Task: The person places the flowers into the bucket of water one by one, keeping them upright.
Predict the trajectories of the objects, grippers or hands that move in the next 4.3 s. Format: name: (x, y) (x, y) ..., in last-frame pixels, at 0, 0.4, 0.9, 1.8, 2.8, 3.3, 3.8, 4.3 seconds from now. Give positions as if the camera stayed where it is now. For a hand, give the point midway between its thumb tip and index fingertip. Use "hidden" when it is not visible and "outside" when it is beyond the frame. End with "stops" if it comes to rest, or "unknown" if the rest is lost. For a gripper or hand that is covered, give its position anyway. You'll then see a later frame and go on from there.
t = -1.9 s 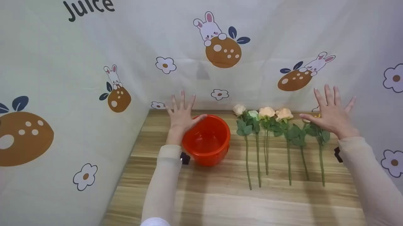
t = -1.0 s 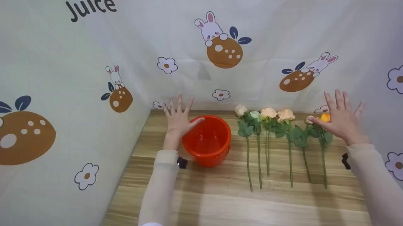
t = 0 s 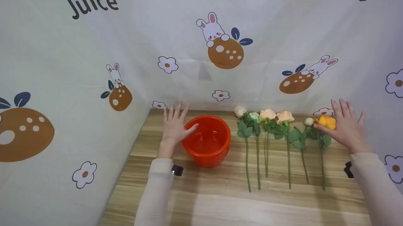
left hand: (191, 115) (189, 119) (187, 124) (184, 132) stops
right hand: (321, 114) (322, 117) (321, 121) (318, 127) (319, 135) (320, 138) (324, 147) (323, 157)

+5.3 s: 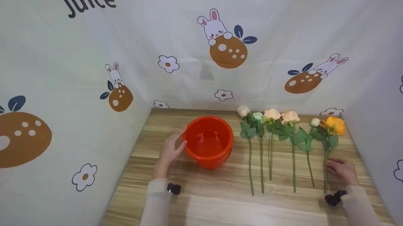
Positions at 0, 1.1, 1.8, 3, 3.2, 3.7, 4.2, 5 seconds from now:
orange rose: (327, 150) (328, 144) (327, 139) (319, 131) (317, 129) (310, 125) (303, 121) (290, 114)
right hand: (324, 163) (322, 158) (319, 154) (314, 147) (312, 146) (306, 140) (297, 136) (286, 132)

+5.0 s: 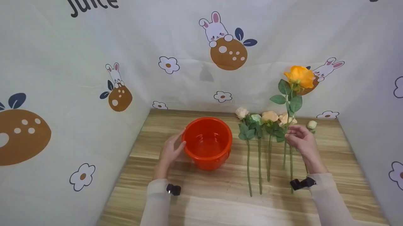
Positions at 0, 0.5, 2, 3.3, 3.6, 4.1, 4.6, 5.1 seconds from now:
orange rose: (289, 115) (279, 113) (250, 104) (233, 98) (228, 97) (218, 96) (207, 108) (201, 117)
right hand: (284, 133) (275, 131) (247, 124) (232, 120) (227, 119) (215, 117) (204, 126) (199, 136)

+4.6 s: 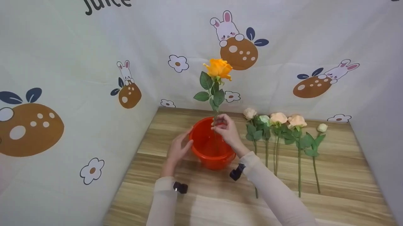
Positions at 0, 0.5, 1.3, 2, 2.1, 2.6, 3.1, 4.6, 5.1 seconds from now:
orange rose: (215, 107) (209, 116) (205, 121) stops
right hand: (212, 126) (207, 135) (206, 140) (207, 138) (207, 137) (212, 131) (221, 124) (263, 114) (279, 115)

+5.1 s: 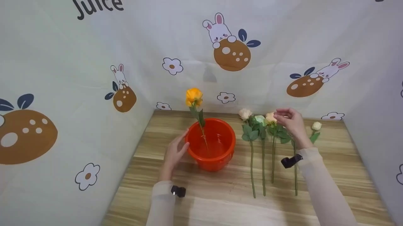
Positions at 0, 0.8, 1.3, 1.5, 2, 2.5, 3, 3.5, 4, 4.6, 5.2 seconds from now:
white tulip: (313, 139) (313, 139) (313, 139) (313, 139) (313, 139) (313, 139) (313, 139) (316, 153) (319, 153) (320, 152) (323, 146)
right hand: (273, 114) (296, 126) (303, 134) (304, 137) (307, 145) (308, 153) (307, 159) (308, 161) (309, 162) (311, 160) (313, 155)

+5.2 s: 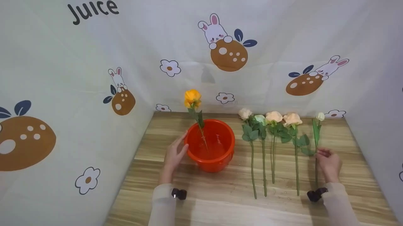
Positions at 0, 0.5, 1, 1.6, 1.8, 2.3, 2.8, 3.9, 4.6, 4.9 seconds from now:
white tulip: (317, 149) (316, 145) (316, 141) (315, 138) (314, 136) (310, 132) (303, 128) (273, 113) (251, 99) (237, 101)
right hand: (315, 154) (314, 150) (313, 146) (312, 142) (311, 141) (307, 138) (300, 135) (271, 122) (248, 108) (235, 110)

